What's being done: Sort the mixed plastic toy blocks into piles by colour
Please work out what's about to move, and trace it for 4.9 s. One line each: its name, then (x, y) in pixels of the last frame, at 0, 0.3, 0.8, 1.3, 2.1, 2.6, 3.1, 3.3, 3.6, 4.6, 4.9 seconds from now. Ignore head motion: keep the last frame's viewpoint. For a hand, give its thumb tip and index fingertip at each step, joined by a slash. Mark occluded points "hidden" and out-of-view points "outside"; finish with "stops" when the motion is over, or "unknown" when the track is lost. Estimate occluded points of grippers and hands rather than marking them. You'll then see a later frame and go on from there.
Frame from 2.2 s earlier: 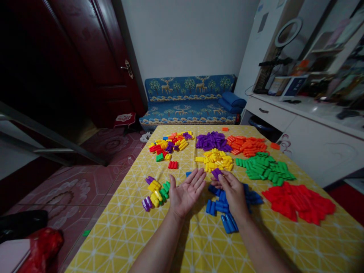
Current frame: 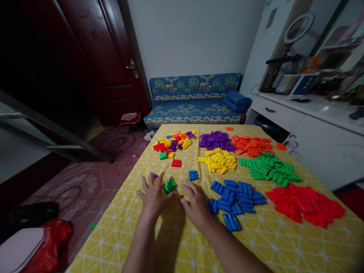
purple block: (154, 177) (165, 173) (186, 166) stops
purple block: (153, 190) (153, 190) (153, 190) (153, 190) (153, 190) (153, 190) (153, 190) (153, 190) (153, 190) (165, 171) (176, 173)
yellow block: (158, 182) (162, 181) (168, 178) (173, 176) (187, 174) (214, 163) hidden hidden hidden hidden hidden
yellow block: (160, 194) (160, 194) (160, 194) (160, 194) hidden hidden (176, 186) (182, 184) (186, 182) (231, 169) hidden
green block: (171, 184) (177, 178) (181, 169) stops
green block: (167, 190) (172, 181) (181, 183) (181, 183) hidden hidden (183, 182) (182, 182) (182, 182) stops
left hand: (173, 190)/(164, 174) (178, 184)/(173, 173) (171, 169)/(174, 166) (171, 182)/(171, 172) (182, 177)/(182, 178) (185, 178)/(184, 181) (164, 168)/(177, 169) (165, 168)/(180, 168) (173, 169)/(185, 169) (169, 174)/(169, 169) (181, 171)/(182, 164)
right hand: (186, 198)/(181, 185) (191, 192)/(190, 175) (191, 191)/(191, 173) (192, 191)/(190, 175) (192, 186)/(195, 172) (211, 166)/(214, 159) (184, 186)/(183, 175) (182, 190)/(179, 178) (188, 185)/(185, 174) (228, 168)/(227, 164) (212, 172)/(209, 168)

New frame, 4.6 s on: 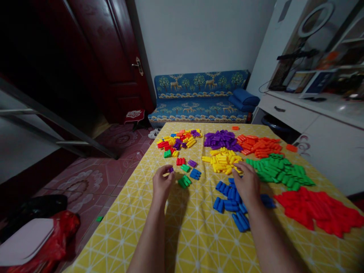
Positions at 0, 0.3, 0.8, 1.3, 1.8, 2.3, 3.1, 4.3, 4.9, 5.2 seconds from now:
purple block: (192, 163) (192, 163) (194, 163) (207, 173) (224, 142) hidden hidden hidden hidden hidden
purple block: (170, 170) (181, 171) (180, 172) (179, 172) hidden hidden hidden hidden hidden hidden
green block: (185, 168) (185, 168) (185, 168) (185, 168) (185, 168) (186, 168) (191, 185) (272, 165) hidden hidden
green block: (185, 181) (185, 181) (185, 181) (185, 181) hidden hidden (190, 197) (276, 169) hidden hidden
blue block: (196, 174) (196, 174) (196, 174) (196, 174) (196, 174) (195, 176) (208, 184) stops
red block: (181, 162) (181, 162) (181, 162) (181, 162) (181, 162) (181, 162) (183, 162) (190, 170) stops
left hand: (174, 172)/(173, 167) (185, 170)/(186, 163) (192, 166)/(197, 162) (205, 178)/(205, 171) (186, 173)/(187, 165) (184, 174)/(186, 169) (188, 169)/(188, 165) (189, 168)/(190, 166) stops
right hand: (235, 169)/(233, 164) (217, 172)/(214, 168) (215, 173)/(211, 170) (207, 176)/(206, 170) (219, 147)/(220, 143) (195, 179)/(187, 167) (192, 198)/(187, 192) (264, 164)/(264, 160) (274, 167)/(276, 160) (237, 183)/(236, 178)

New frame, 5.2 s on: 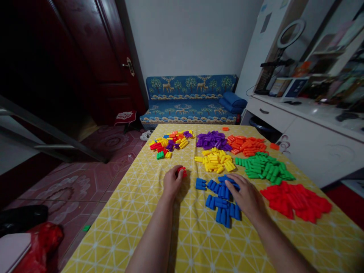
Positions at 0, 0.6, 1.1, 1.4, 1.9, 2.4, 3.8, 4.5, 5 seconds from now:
red block: (182, 171) (190, 179) (239, 148) hidden hidden hidden hidden hidden hidden
left hand: (182, 170)/(184, 167) (186, 171)/(190, 167) (191, 174)/(193, 171) (194, 177)/(194, 174) (194, 177)/(194, 175) (193, 176)/(194, 175) (199, 184)/(200, 182) (171, 168)/(173, 165) (167, 146)/(165, 140)
right hand: (227, 181)/(226, 176) (190, 183)/(186, 168) (234, 151)/(238, 145) (222, 167)/(221, 162) (217, 169)/(217, 171) (228, 147)/(234, 143) (221, 190)/(218, 179) (184, 185)/(186, 176) (184, 186)/(184, 178)

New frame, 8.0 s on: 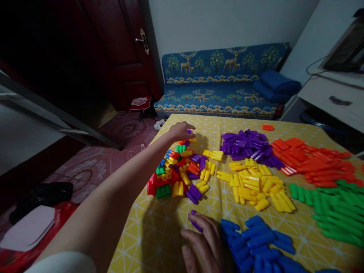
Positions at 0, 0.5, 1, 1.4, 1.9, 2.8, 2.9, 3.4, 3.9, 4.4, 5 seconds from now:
heap of mixed-colour blocks: (182, 168) (181, 171) (181, 169) (184, 173) (177, 169) (170, 182) stops
yellow block: hidden hidden hidden hidden hidden (206, 198) (206, 198) (206, 198) (201, 184) (204, 206) (204, 246)
left hand: (197, 137)/(195, 133) (192, 150)/(194, 147) (173, 144)/(171, 140) (176, 162)/(179, 159) (219, 165)/(223, 160) (199, 252)/(212, 232) (203, 265)/(218, 244) (205, 232)/(212, 215) (202, 210)/(205, 202) (194, 210)/(189, 191) (178, 203)/(181, 193)
right hand: (186, 244)/(184, 234) (186, 245)/(183, 235) (186, 244)/(183, 233) (188, 242)/(183, 233) (196, 242)/(187, 238) (216, 255)/(205, 244) (220, 250)/(215, 233) (248, 248)/(238, 235) (213, 204)/(203, 192) (212, 206)/(210, 207) (203, 240)/(210, 242)

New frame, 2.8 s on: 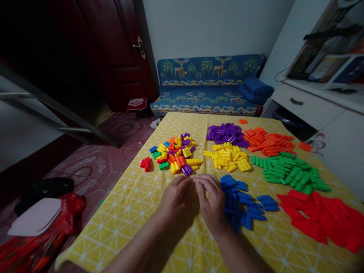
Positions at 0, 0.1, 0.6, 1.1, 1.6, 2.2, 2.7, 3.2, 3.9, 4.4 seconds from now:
yellow block: (195, 162) (195, 162) (195, 162) (192, 156) (192, 164) (192, 182) (212, 163) hidden hidden hidden
yellow block: hidden hidden hidden hidden hidden hidden (184, 163) (193, 169) (193, 166) (193, 166)
left hand: (190, 192)/(198, 181) (192, 198)/(201, 186) (194, 184)/(198, 174) (192, 173)/(195, 169) (186, 168)/(183, 157) (176, 164)/(178, 160) (186, 167)/(184, 158) (189, 171)/(190, 162) (184, 168)/(185, 158) (181, 167)/(185, 165)
right hand: (198, 183)/(193, 181) (201, 183)/(199, 177) (221, 191)/(216, 186) (200, 171)/(193, 164) (198, 167)/(197, 168) (192, 183)/(197, 186) (214, 164)/(217, 162) (200, 168)/(202, 161) (202, 171)/(208, 164) (190, 180)/(191, 171)

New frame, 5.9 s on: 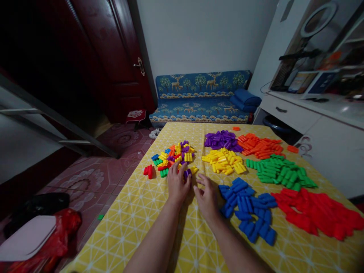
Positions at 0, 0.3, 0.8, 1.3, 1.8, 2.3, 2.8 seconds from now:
yellow block: (194, 170) (195, 170) (192, 164) (190, 167) (197, 164) (205, 160) (207, 163)
left hand: (188, 174)/(187, 163) (194, 175)/(194, 161) (188, 176)/(194, 171) (185, 171)/(191, 164) (194, 169)/(200, 160) (205, 162)/(202, 160) (196, 143)/(201, 146)

